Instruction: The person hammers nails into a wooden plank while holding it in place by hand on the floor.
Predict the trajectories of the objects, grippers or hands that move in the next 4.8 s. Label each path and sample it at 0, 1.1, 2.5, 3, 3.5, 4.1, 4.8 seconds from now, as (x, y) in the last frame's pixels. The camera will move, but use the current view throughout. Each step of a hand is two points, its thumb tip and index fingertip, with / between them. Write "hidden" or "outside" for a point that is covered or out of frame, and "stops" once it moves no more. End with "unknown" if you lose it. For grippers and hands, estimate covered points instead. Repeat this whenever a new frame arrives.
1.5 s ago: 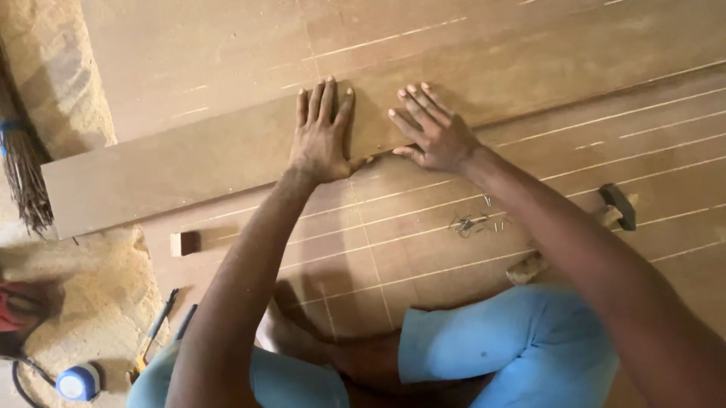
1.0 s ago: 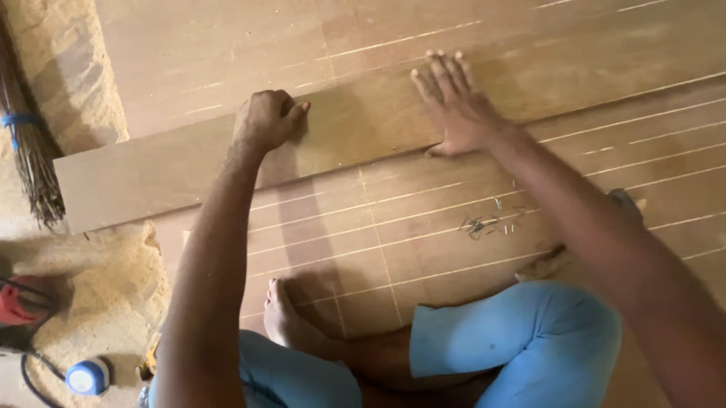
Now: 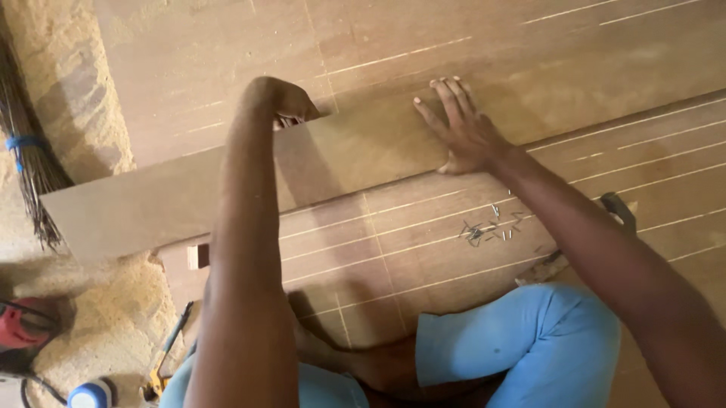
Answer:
long brown plywood plank: (403, 130) (406, 135) (408, 129) (408, 126) (406, 123) (406, 127) (446, 102)
left hand: (318, 120)/(313, 123) (319, 116)/(321, 103) (323, 148)/(314, 93) (371, 182)/(358, 106) (373, 179)/(360, 113) (370, 183)/(352, 115) (520, 75)/(504, 57)
right hand: (438, 173)/(415, 100) (435, 173)/(410, 103) (436, 168)/(407, 93) (445, 164)/(407, 88) (452, 161)/(402, 81) (444, 168)/(401, 89) (590, 140)/(593, 130)

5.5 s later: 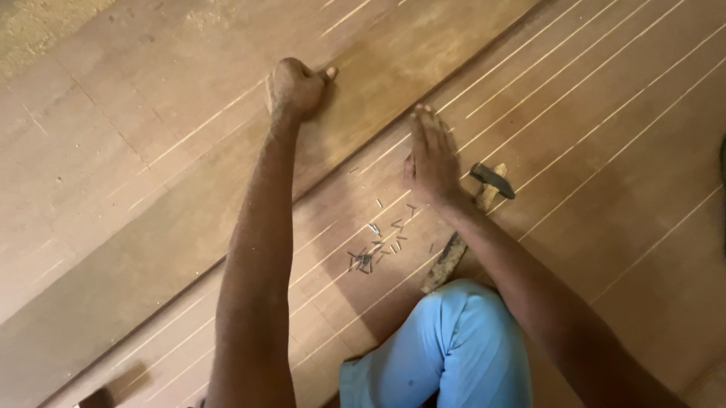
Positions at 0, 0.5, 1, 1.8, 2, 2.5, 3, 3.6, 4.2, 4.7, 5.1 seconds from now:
left hand: (333, 71)/(311, 86) (324, 68)/(305, 80) (326, 65)/(305, 76) (328, 59)/(306, 86) (329, 62)/(307, 90) (326, 59)/(305, 85) (323, 59)/(303, 85) (320, 59)/(298, 84) (320, 59)/(302, 88) (320, 59)/(305, 87) (281, 70)/(260, 51)
right hand: (413, 152)/(413, 112) (417, 150)/(426, 113) (416, 148)/(426, 114) (439, 122)/(447, 92) (424, 132)/(433, 86) (415, 141)/(420, 98) (414, 145)/(416, 97) (414, 145)/(414, 96) (415, 152)/(424, 96) (408, 142)/(391, 97) (411, 143)/(392, 101)

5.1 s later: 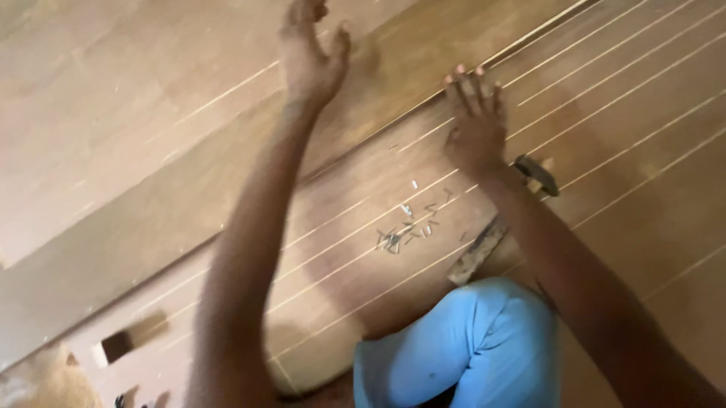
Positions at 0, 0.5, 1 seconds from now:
long brown plywood plank: (323, 122) (297, 134) (294, 135)
left hand: (341, 27)/(321, 3) (260, 221)/(240, 168) (279, 196)/(254, 161)

